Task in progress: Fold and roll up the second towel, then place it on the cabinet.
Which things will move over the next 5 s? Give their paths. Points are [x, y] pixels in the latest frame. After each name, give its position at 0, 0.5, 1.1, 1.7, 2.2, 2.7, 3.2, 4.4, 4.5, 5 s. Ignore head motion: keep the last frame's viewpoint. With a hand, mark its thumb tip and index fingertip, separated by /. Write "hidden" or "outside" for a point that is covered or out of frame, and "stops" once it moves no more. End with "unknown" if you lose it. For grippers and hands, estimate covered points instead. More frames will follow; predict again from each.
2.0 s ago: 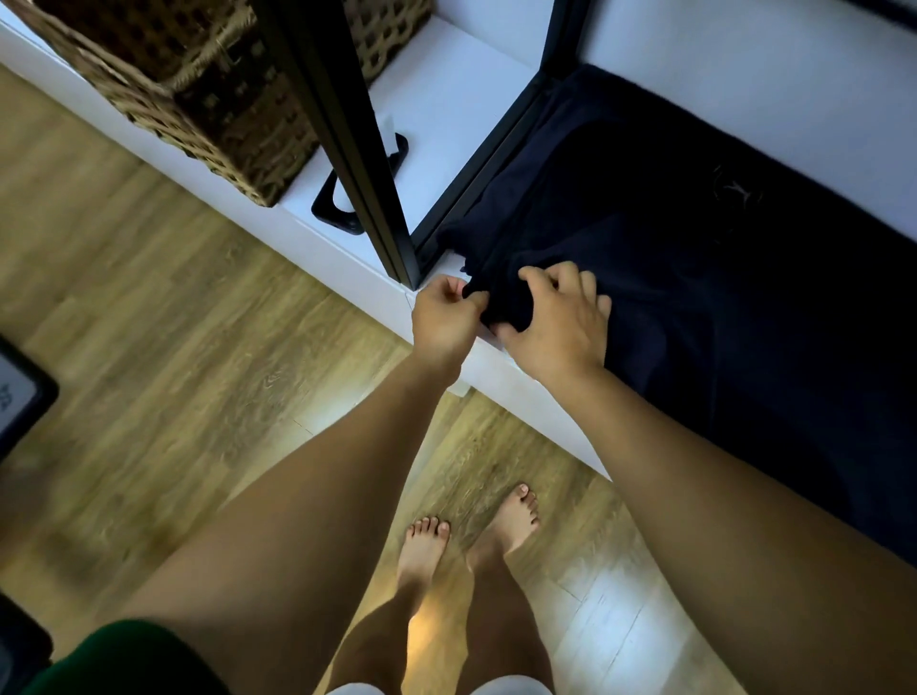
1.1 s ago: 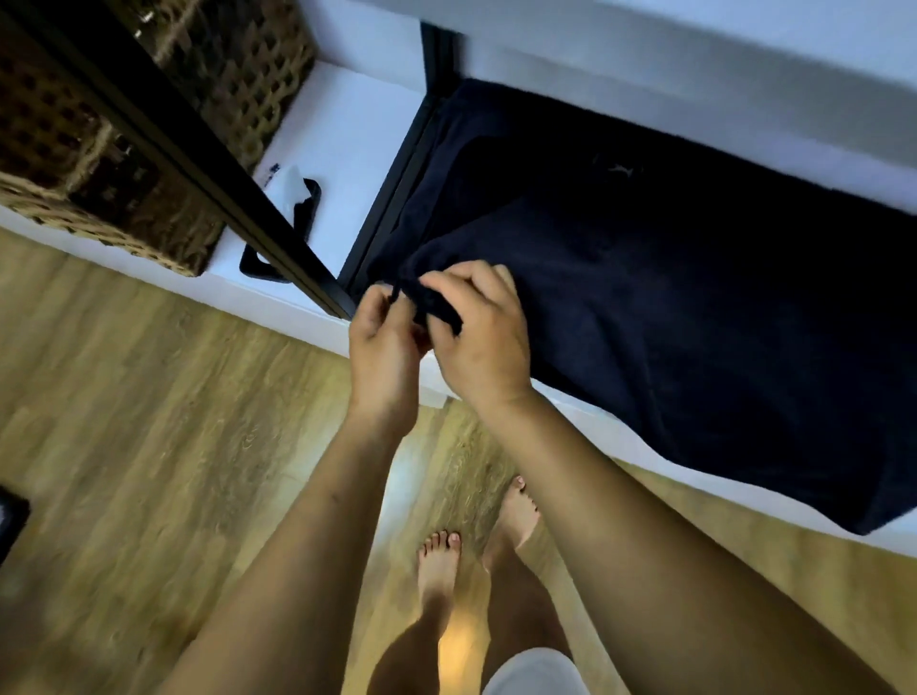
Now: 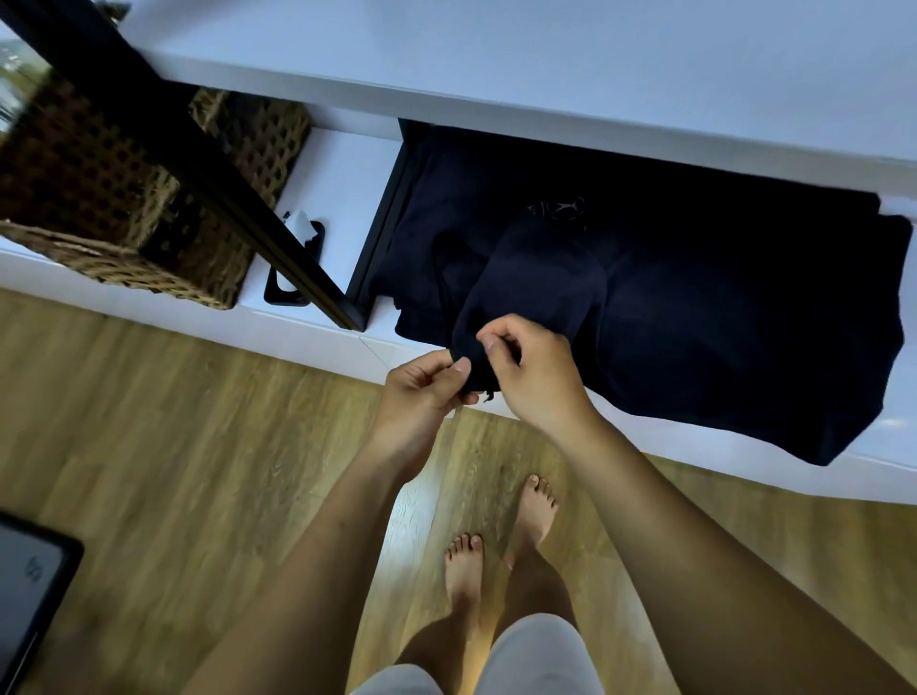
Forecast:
navy towel with white logo: [659, 308] [654, 306] [666, 310] [673, 309] [692, 363] [718, 367] [723, 369] hidden hidden outside
left hand: [461, 363]/[473, 377] [471, 342]/[482, 350] [477, 308]/[493, 298] [461, 271]/[451, 246] [521, 338]/[516, 317] [607, 442]/[591, 408] [501, 395]/[510, 391] unknown
right hand: [486, 339]/[478, 336] [486, 361]/[483, 334] [577, 385]/[579, 348] [661, 381]/[651, 351] [766, 463]/[730, 425] [850, 393]/[825, 355] [886, 399]/[860, 359] unknown

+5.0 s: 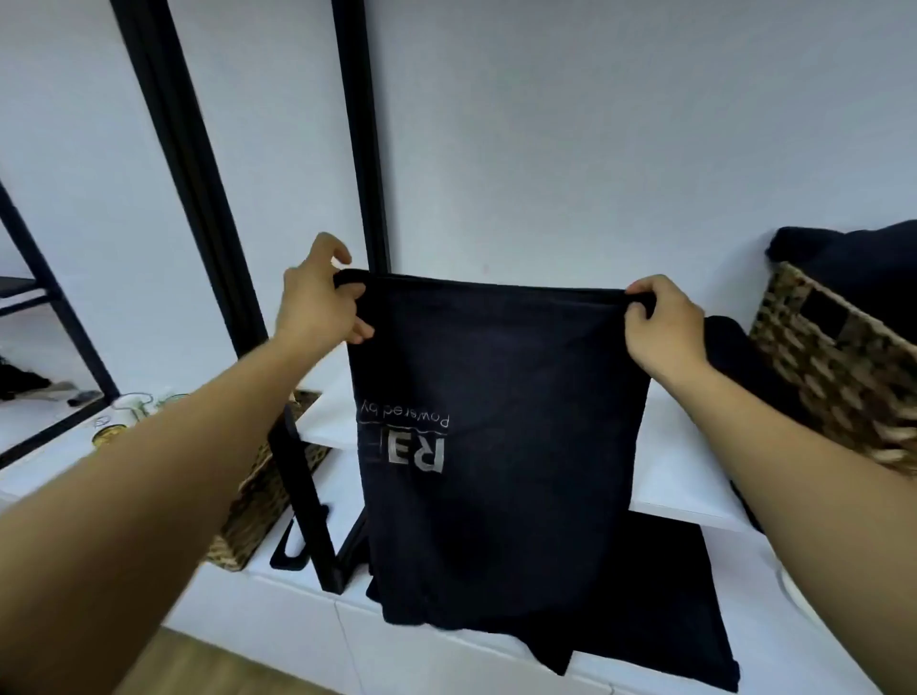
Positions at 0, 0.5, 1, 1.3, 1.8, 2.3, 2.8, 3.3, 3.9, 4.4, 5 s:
navy towel with white logo: [494, 459] [503, 472] [447, 428] [434, 431] [414, 410] [409, 439] [422, 422] [418, 423] [407, 389] [408, 379] [429, 370]
left hand: [344, 291]/[346, 269] [442, 368]/[427, 344] [412, 382]/[377, 372] [381, 369]/[348, 362] [361, 363]/[339, 350] [384, 378]/[355, 369] [393, 364]/[363, 353] [357, 343]/[336, 351] [373, 369]/[345, 364] [446, 420]/[414, 416] [392, 412]/[389, 393]
right hand: [645, 301]/[631, 289] [563, 369]/[555, 364] [400, 341]/[412, 338] [397, 329]/[377, 318] [414, 399]/[388, 384] [348, 367]/[325, 360] [467, 453]/[440, 417] [443, 390]/[413, 367] [442, 363]/[414, 354] [476, 368]/[454, 355] [476, 313]/[461, 315]

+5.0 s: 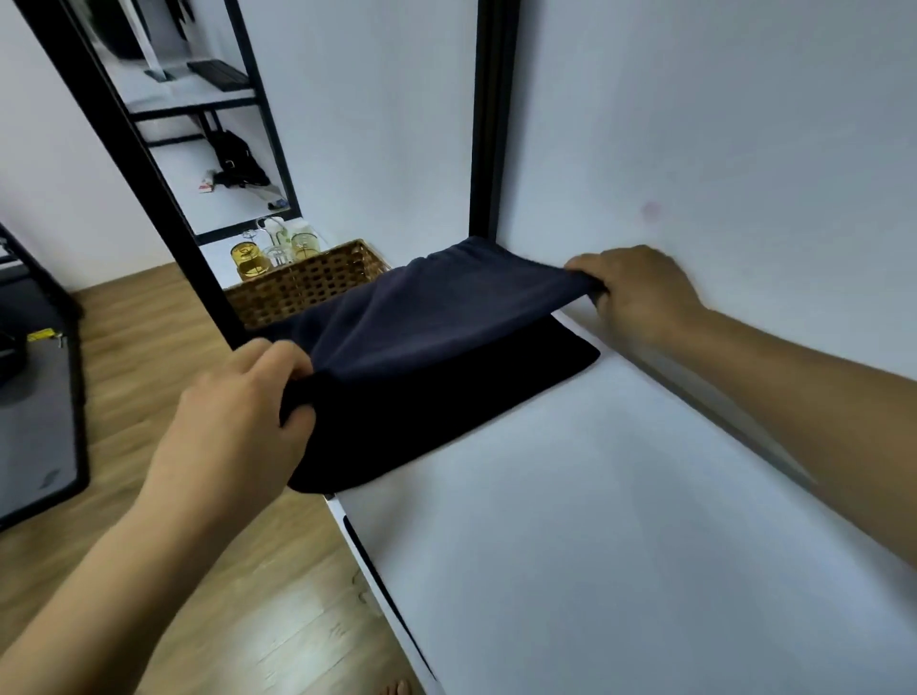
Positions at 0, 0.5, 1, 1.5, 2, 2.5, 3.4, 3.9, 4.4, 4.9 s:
navy towel with white logo: [437, 351] [411, 366] [412, 367] [408, 359] [429, 375] [432, 366] [439, 393] [435, 384] [428, 367] [432, 400]
left hand: [300, 404]/[307, 376] [269, 477]/[279, 467] [290, 519]/[308, 472] [380, 465]/[354, 434] [352, 500]/[367, 486] [365, 507]/[387, 497] [393, 469]/[390, 463] [427, 519]/[395, 509] [374, 477]/[392, 488] [407, 519]/[459, 475]
right hand: [598, 281]/[573, 275] [588, 363]/[560, 351] [582, 387]/[578, 372] [588, 315]/[550, 310] [653, 371]/[593, 359] [560, 399]/[523, 386] [541, 398]/[556, 398] [560, 423]/[529, 407] [577, 382]/[543, 375] [592, 407]/[577, 418]

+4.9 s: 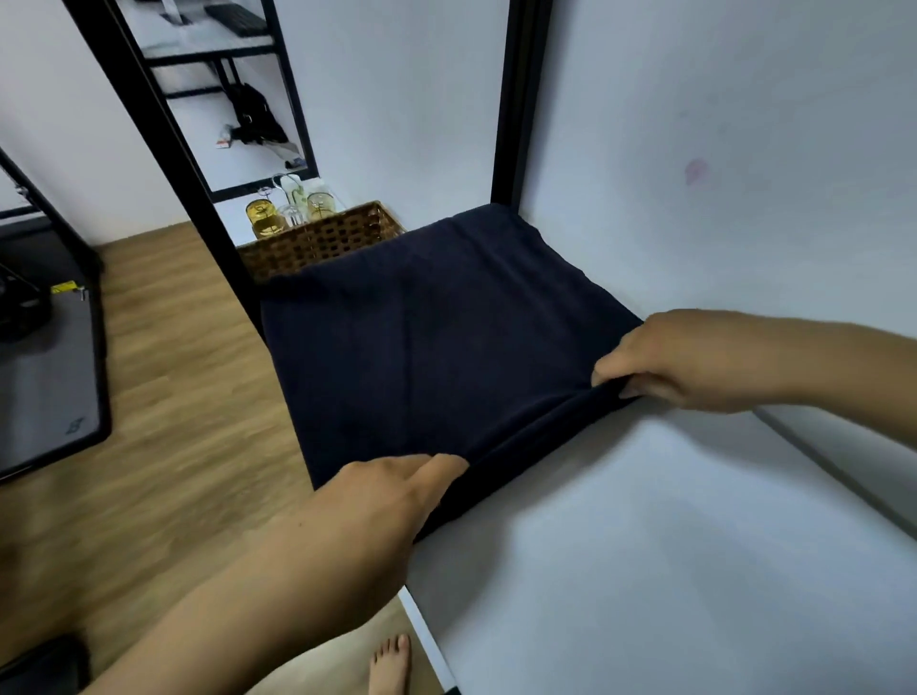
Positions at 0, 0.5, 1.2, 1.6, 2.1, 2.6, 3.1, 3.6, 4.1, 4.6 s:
navy towel with white logo: [444, 365] [459, 338] [448, 354] [451, 341] [439, 350] [450, 343] [432, 338] [437, 341] [448, 342] [449, 328]
left hand: [413, 484]/[469, 443] [406, 441]/[411, 415] [445, 502]/[468, 417] [419, 463]/[418, 442] [432, 468]/[432, 431] [408, 407]/[408, 407] [427, 434]/[434, 392] [460, 397]/[464, 367] [461, 430]/[421, 372] [471, 378]/[426, 377]
right hand: [613, 382]/[596, 393] [557, 359]/[573, 363] [572, 382]/[557, 365] [571, 378]/[542, 351] [590, 385]/[573, 385] [557, 379]/[569, 372] [568, 346]/[553, 335] [569, 378]/[543, 364] [555, 347]/[530, 354] [537, 393]/[514, 332]

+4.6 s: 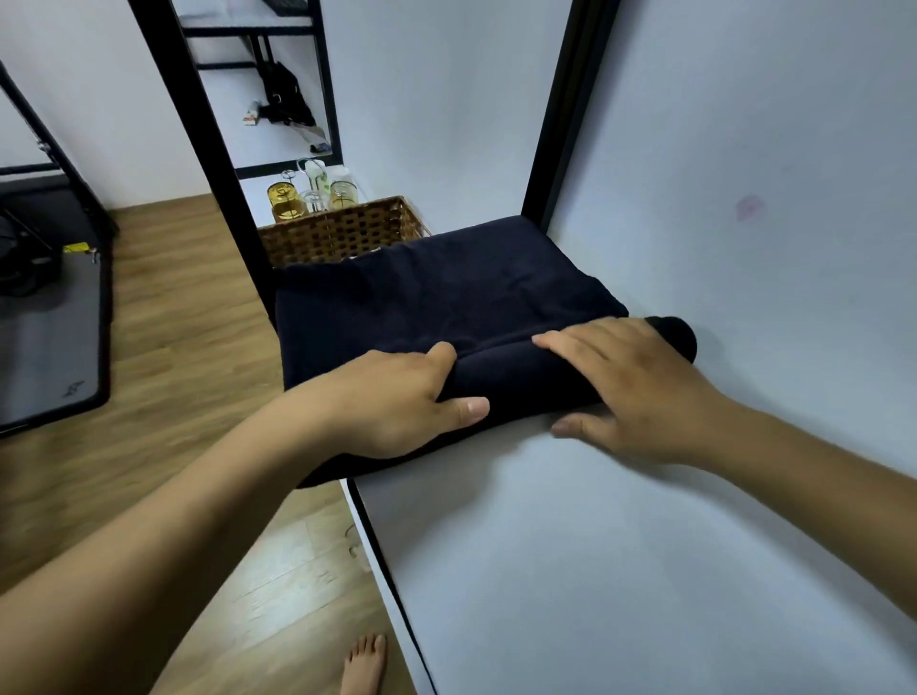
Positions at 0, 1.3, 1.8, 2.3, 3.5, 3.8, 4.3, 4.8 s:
navy towel with white logo: [473, 344] [487, 382] [485, 375] [489, 392] [508, 406] [510, 414] [500, 422] [501, 397]
left hand: [493, 400]/[445, 393] [527, 516]/[465, 415] [498, 479]/[441, 424] [531, 506]/[482, 405] [523, 511]/[473, 445] [526, 541]/[487, 438] [493, 531]/[462, 441] [481, 486]/[490, 364]
right hand: [557, 421]/[539, 353] [590, 447]/[566, 424] [591, 404]/[565, 337] [589, 487]/[561, 405] [605, 495]/[560, 385] [607, 516]/[583, 434] [602, 527]/[572, 423] [600, 474]/[573, 410]

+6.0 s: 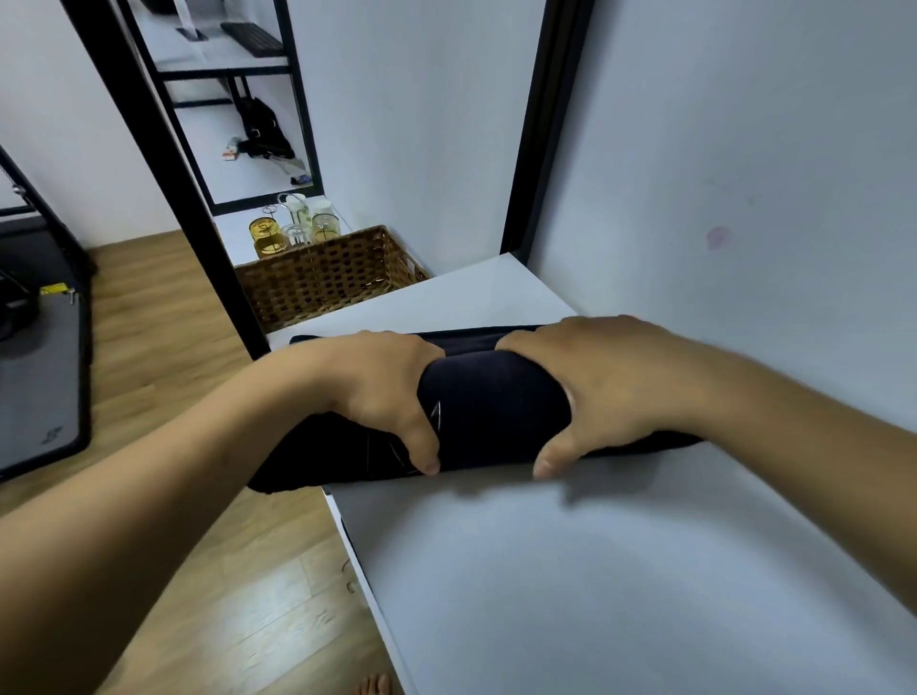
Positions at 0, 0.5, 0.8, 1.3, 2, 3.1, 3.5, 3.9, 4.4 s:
navy towel with white logo: [480, 406] [486, 414] [495, 408] [490, 409] [473, 410] [451, 417] [457, 420] [441, 413] [406, 411]
left hand: [442, 475]/[449, 403] [446, 468]/[453, 373] [454, 457]/[458, 375] [474, 339]/[442, 343] [498, 293]/[475, 321] [510, 296]/[505, 287] [526, 288]/[531, 275] [494, 236]/[510, 234] [428, 331]/[432, 300]
right hand: [540, 485]/[509, 383] [519, 470]/[500, 439] [506, 496]/[511, 380] [501, 457]/[494, 428] [404, 387]/[441, 393] [362, 440]/[456, 367] [372, 397]/[470, 310] [368, 427]/[435, 315] [338, 462]/[415, 332]

